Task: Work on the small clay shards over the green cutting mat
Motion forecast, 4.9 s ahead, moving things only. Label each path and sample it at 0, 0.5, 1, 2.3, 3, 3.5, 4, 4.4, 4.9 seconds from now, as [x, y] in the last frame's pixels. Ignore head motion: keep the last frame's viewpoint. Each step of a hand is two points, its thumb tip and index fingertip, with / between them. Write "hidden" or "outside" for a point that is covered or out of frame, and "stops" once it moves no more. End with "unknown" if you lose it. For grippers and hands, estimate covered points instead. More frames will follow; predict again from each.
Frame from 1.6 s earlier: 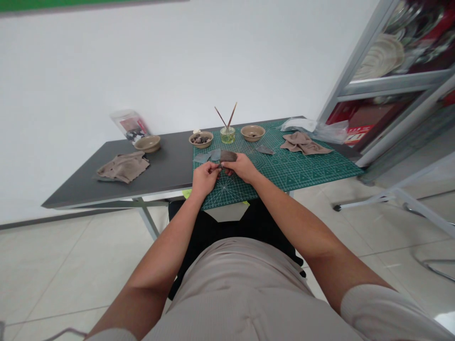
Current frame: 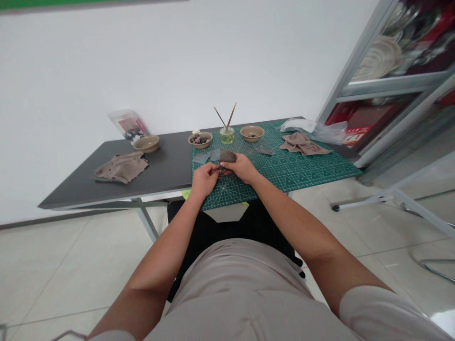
left hand: [219, 171]/[219, 172] [218, 169]/[218, 168] [219, 169]/[218, 169] [218, 171]/[218, 171] [217, 169]/[217, 168] [218, 168]/[217, 163] [216, 167]/[219, 163] [216, 168]/[219, 167] [215, 169]/[217, 169]

